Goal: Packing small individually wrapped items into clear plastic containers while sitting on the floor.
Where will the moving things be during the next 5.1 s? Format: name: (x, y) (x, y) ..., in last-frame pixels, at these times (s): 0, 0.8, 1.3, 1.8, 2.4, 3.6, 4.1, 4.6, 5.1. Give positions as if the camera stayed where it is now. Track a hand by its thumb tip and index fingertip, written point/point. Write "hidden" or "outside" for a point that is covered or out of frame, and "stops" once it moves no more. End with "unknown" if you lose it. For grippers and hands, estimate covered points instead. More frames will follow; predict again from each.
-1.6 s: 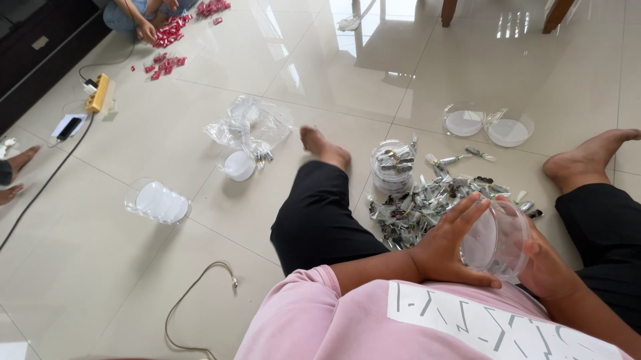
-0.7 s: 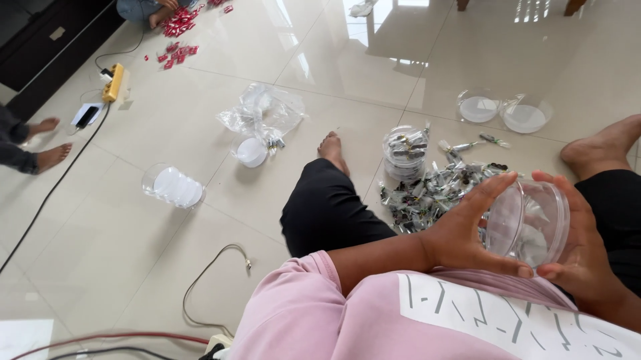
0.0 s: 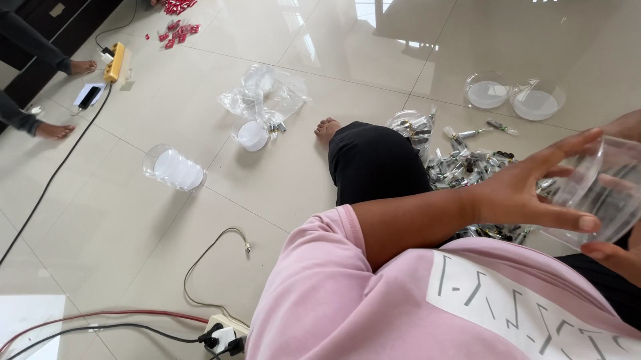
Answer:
clear round plastic container with white liner: (599, 194) (576, 199) (579, 203) (554, 209) (574, 200) (572, 204) (567, 202) (563, 195) (571, 200)
left hand: (584, 224)/(599, 131) (548, 260)/(582, 159) (563, 242)/(576, 150) (543, 189)/(547, 175) (555, 258)/(578, 154) (556, 255)/(572, 156) (553, 242)/(562, 153) (556, 224)/(555, 150) (553, 259)/(574, 156)
right hand: (579, 251)/(603, 175) (608, 201)/(586, 149) (582, 254)/(627, 161) (544, 268)/(584, 168) (609, 235)/(580, 164) (611, 229)/(593, 161) (585, 250)/(606, 164) (582, 249)/(606, 162) (606, 221)/(564, 170)

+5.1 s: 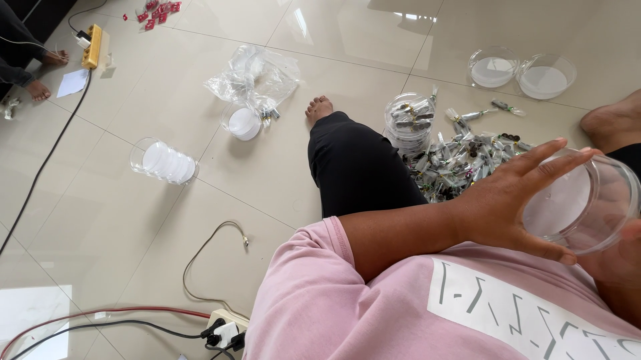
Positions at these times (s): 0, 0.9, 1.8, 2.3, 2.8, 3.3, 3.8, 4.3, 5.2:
clear round plastic container with white liner: (581, 202) (549, 205) (576, 206) (561, 203) (569, 199) (568, 195) (565, 195) (546, 207) (558, 190)
left hand: (562, 267)/(585, 155) (543, 171)/(547, 168) (572, 242)/(570, 149) (565, 207)/(547, 152) (572, 233)/(565, 144) (573, 224)/(555, 141) (567, 217)/(556, 141) (537, 163)/(549, 196) (560, 206)/(546, 138)
right hand: (621, 226)/(571, 165) (534, 256)/(587, 172) (576, 249)/(621, 160) (572, 250)/(613, 158) (597, 235)/(610, 153) (623, 221)/(606, 149) (588, 238)/(610, 151) (531, 256)/(572, 177) (568, 241)/(599, 153)

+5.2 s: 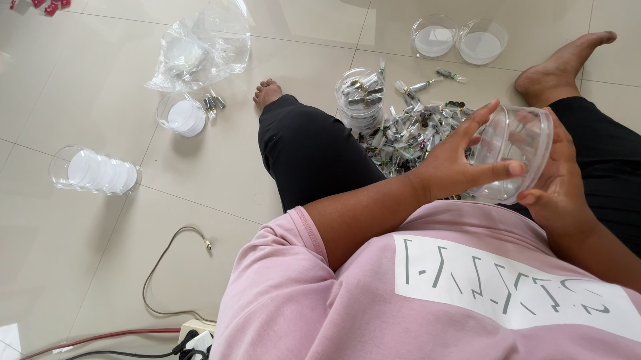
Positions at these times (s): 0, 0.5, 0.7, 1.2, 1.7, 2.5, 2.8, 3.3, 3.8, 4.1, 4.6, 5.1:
clear round plastic container with white liner: (511, 154) (507, 158) (520, 155) (520, 156) (510, 162) (524, 156) (517, 157) (511, 155) (525, 162) (526, 163) (526, 162) (515, 161)
left hand: (515, 171)/(496, 103) (511, 159)/(491, 111) (526, 199)/(508, 105) (525, 199)/(514, 106) (503, 142)/(497, 125) (528, 201)/(517, 105) (519, 170)/(503, 108) (516, 167)/(495, 107) (520, 214)/(526, 121) (523, 218)/(529, 122) (525, 210)/(521, 112) (517, 171)/(500, 114)
right hand: (523, 203)/(545, 113) (522, 207)/(551, 114) (570, 171)/(525, 111) (558, 178)/(537, 110) (497, 214)/(548, 123) (559, 182)/(538, 112) (521, 208)/(560, 114) (543, 197)/(553, 109) (593, 161)/(514, 119) (579, 163)/(517, 116) (556, 181)/(544, 112) (514, 204)/(555, 115)

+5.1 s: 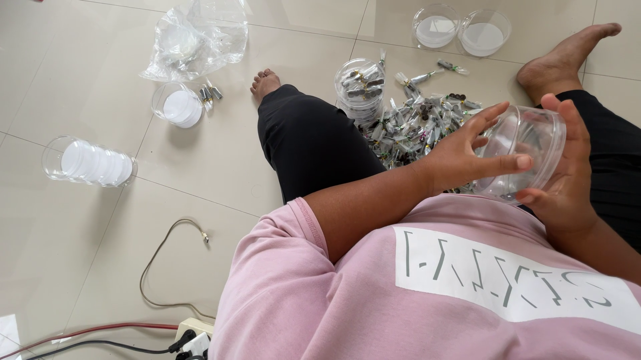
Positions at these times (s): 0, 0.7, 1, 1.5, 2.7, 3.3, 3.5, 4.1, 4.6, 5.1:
clear round plastic container with white liner: (520, 155) (509, 157) (504, 158) (516, 147) (515, 151) (509, 153) (515, 149) (527, 152) (524, 151) (510, 152)
left hand: (522, 165)/(504, 106) (501, 126)/(498, 125) (496, 122)/(506, 133) (524, 167)/(496, 95) (521, 164)/(500, 103) (512, 148)/(498, 108) (524, 169)/(499, 98) (523, 205)/(527, 111) (527, 199)/(519, 99) (512, 149)/(496, 108)
right hand: (518, 199)/(563, 108) (490, 206)/(544, 117) (484, 208)/(537, 124) (574, 168)/(552, 98) (535, 189)/(556, 103) (512, 199)/(554, 107) (570, 173)/(549, 100) (588, 156)/(519, 110) (573, 166)/(538, 104) (511, 200)/(553, 110)

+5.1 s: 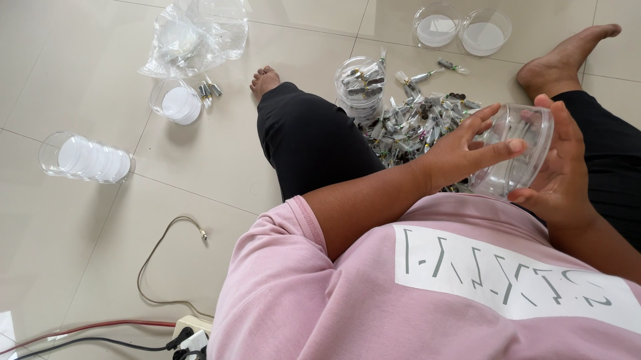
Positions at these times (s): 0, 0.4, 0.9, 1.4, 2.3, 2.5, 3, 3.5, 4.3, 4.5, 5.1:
left hand: (514, 149)/(497, 107) (507, 135)/(495, 114) (527, 193)/(517, 100) (527, 184)/(512, 99) (512, 144)/(498, 108) (526, 188)/(512, 99) (524, 171)/(503, 102) (503, 134)/(494, 118) (512, 155)/(498, 106) (517, 157)/(494, 105) (521, 168)/(500, 101)
right hand: (512, 200)/(556, 110) (499, 206)/(550, 115) (583, 157)/(530, 103) (554, 179)/(548, 104) (512, 202)/(554, 107) (578, 162)/(540, 103) (546, 187)/(554, 104) (490, 205)/(543, 115) (508, 199)/(550, 107) (545, 181)/(552, 101) (547, 171)/(539, 102)

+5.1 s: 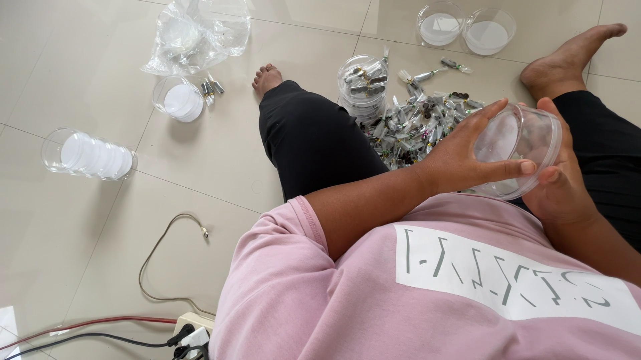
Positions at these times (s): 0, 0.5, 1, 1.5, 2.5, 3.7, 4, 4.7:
clear round plastic container with white liner: (515, 151) (514, 151) (514, 152) (515, 152) (514, 152) (503, 151) (498, 155) (483, 158)
left hand: (525, 169)/(503, 102) (525, 169)/(502, 101) (525, 170)/(504, 102) (525, 170)/(504, 102) (523, 168)/(504, 102) (512, 146)/(494, 110) (502, 150)/(487, 111) (474, 191)/(459, 118)
right hand: (551, 172)/(544, 103) (550, 173)/(542, 104) (551, 175)/(543, 103) (548, 177)/(544, 104) (547, 181)/(548, 104) (503, 201)/(544, 109) (499, 203)/(535, 112) (490, 209)/(505, 116)

